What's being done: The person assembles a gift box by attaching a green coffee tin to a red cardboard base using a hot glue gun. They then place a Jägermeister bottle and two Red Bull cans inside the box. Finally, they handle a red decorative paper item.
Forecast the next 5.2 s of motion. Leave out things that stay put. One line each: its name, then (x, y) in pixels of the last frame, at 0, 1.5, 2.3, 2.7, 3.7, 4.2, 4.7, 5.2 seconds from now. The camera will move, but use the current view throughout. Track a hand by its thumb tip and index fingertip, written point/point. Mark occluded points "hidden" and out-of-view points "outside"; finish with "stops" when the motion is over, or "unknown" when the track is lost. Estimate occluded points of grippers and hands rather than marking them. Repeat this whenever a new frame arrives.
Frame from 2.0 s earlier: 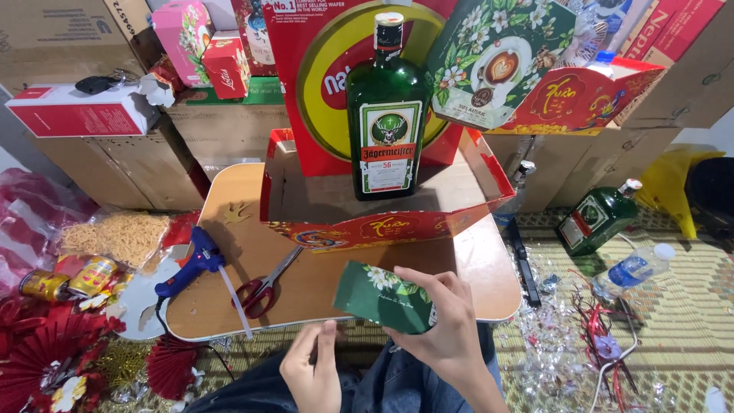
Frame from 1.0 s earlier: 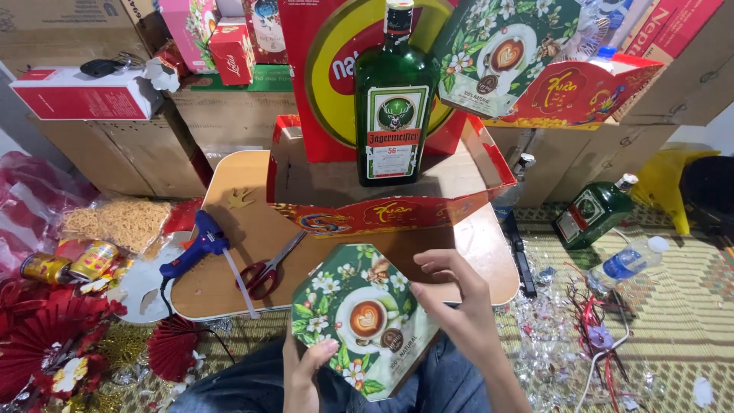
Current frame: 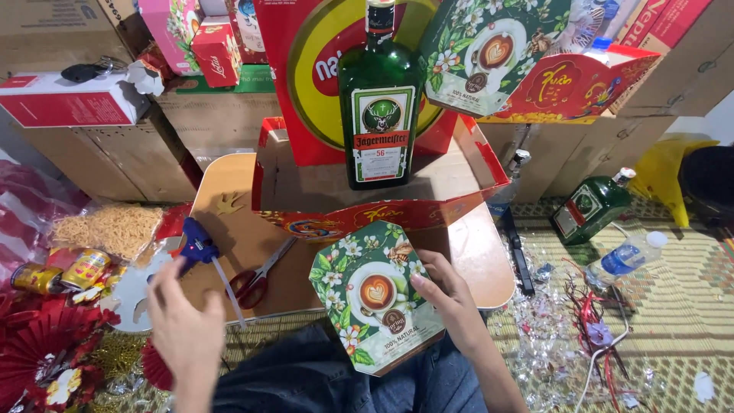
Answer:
blue hot glue gun: (196, 245) outside (211, 25) (213, 24) (229, 19) (235, 25) (250, 56) (264, 50)
left hand: (212, 294)/(178, 262) outside/(4, 10) (235, 39)/(225, 52) (237, 35)/(228, 58) (253, 34)/(241, 50) (264, 47)/(229, 54) (273, 72)/(259, 85) (285, 65)/(269, 82)

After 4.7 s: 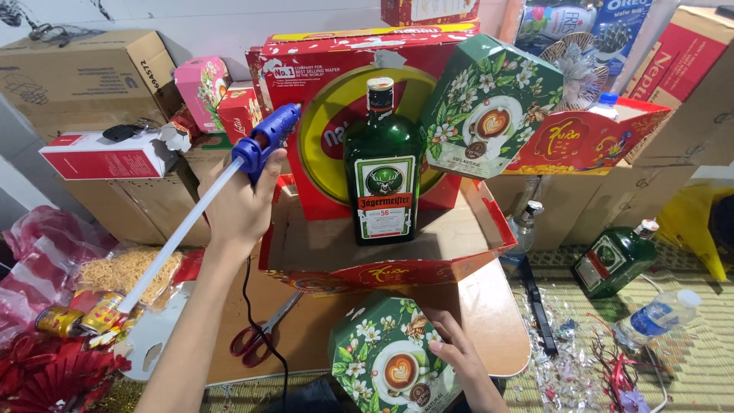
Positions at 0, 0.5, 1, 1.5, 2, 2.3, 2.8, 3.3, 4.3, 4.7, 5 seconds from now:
green octagonal floral coffee box: (396, 357) (396, 356) (397, 356) (393, 359) (387, 368) (384, 369) (385, 359) (344, 254) (272, 130) (273, 127) (277, 127)
blue hot glue gun: (265, 137) (278, 132) (279, 137) (210, 228) (208, 276) (208, 256) (222, 277) (175, 279) stops
left hand: (283, 152)/(272, 159) (295, 146)/(282, 156) (297, 145)/(276, 152) (194, 251)/(181, 229) (225, 275)/(223, 292) (227, 261)/(217, 280) (238, 287)/(208, 285) (202, 245)/(250, 189) (239, 147)/(215, 108) (244, 142)/(232, 117) (247, 140)/(234, 115)
right hand: (432, 344)/(420, 313) (432, 343)/(420, 313) (432, 343)/(419, 312) (428, 342)/(419, 312) (421, 346)/(411, 317) (419, 347)/(409, 318) (423, 339)/(412, 303) (402, 260)/(395, 206) (308, 67)/(315, 3) (307, 119)/(318, 33) (308, 123)/(316, 37)

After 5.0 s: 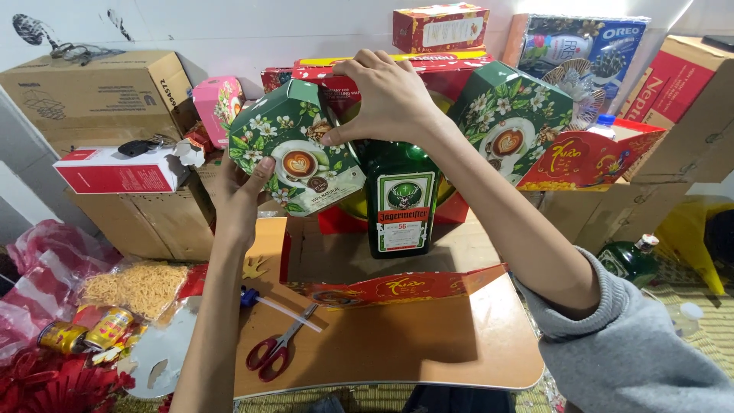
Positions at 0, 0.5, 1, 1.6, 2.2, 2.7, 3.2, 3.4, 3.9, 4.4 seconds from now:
left hand: (268, 162)/(253, 138) (269, 159)/(254, 133) (267, 157)/(254, 133) (270, 155)/(255, 132) (301, 134)/(296, 65) (317, 147)/(303, 71) (310, 143)/(305, 73) stops

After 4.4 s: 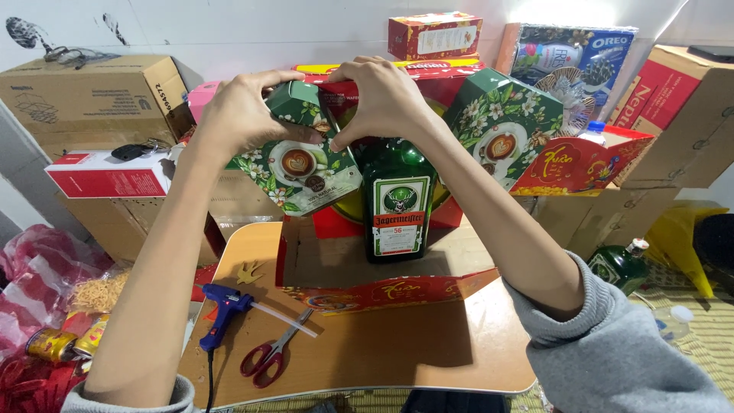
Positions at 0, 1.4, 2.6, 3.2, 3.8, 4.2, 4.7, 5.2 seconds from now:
blue hot glue gun: (225, 306) (225, 306) (312, 270) (351, 237) stops
left hand: (313, 146)/(304, 75) (241, 326)/(189, 310) (308, 308)/(295, 265) (340, 266)/(337, 232) (327, 262)/(333, 226) (317, 254)/(333, 220) (336, 254)/(333, 223) (337, 257)/(332, 228)
right hand: (337, 148)/(332, 82) (339, 145)/(335, 77) (350, 150)/(324, 75) (348, 149)/(303, 77) (351, 147)/(337, 86) (348, 148)/(343, 93) stops

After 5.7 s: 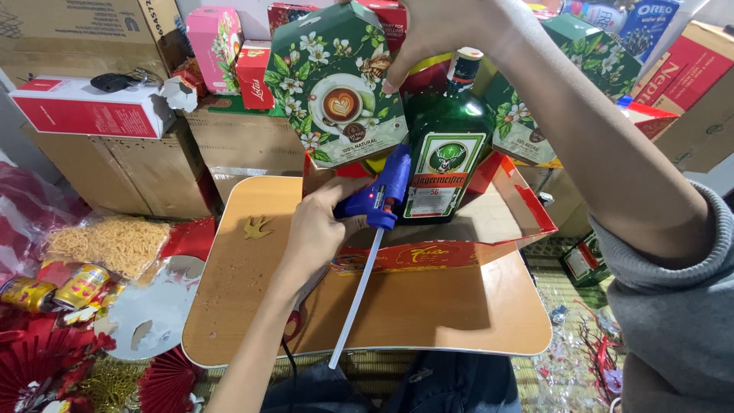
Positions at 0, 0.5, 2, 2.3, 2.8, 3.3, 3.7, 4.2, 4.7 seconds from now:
blue hot glue gun: (384, 192) (340, 228) (245, 281) stops
left hand: (368, 226)/(370, 185) (332, 263)/(333, 211) (334, 112)/(276, 9) (339, 91)/(340, 3) (333, 89)/outside (332, 87)/(344, 11) (333, 85)/(338, 5) (333, 84)/(341, 2) (331, 86)/(345, 6)
right hand: (387, 90)/(386, 24) (391, 93)/(375, 18) (385, 100)/(344, 1) (383, 98)/(342, 3) stops

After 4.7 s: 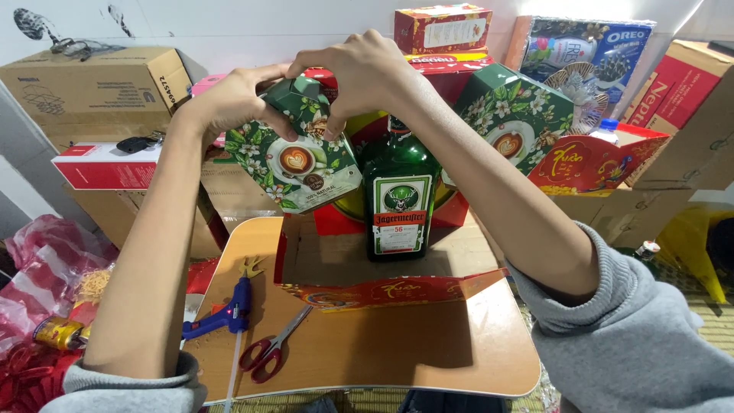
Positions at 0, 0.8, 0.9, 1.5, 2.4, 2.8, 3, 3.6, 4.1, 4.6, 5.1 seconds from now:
left hand: (287, 141)/(300, 71) (284, 143)/(302, 63) (284, 141)/(300, 61) (268, 139)/(240, 44) (311, 189)/(284, 182) (312, 187)/(288, 180) (314, 189)/(290, 182) (307, 193)/(293, 182) (316, 186)/(291, 178) (316, 187)/(286, 177) (335, 214)/(283, 190)
right hand: (336, 143)/(299, 73) (340, 139)/(316, 54) (354, 121)/(335, 49) (406, 165)/(400, 165) (366, 273)/(362, 269) (364, 272)/(363, 279) (390, 243)/(394, 222) (392, 203)/(395, 142) (354, 253)/(355, 278) (377, 310)/(363, 302) (381, 336)/(348, 318)

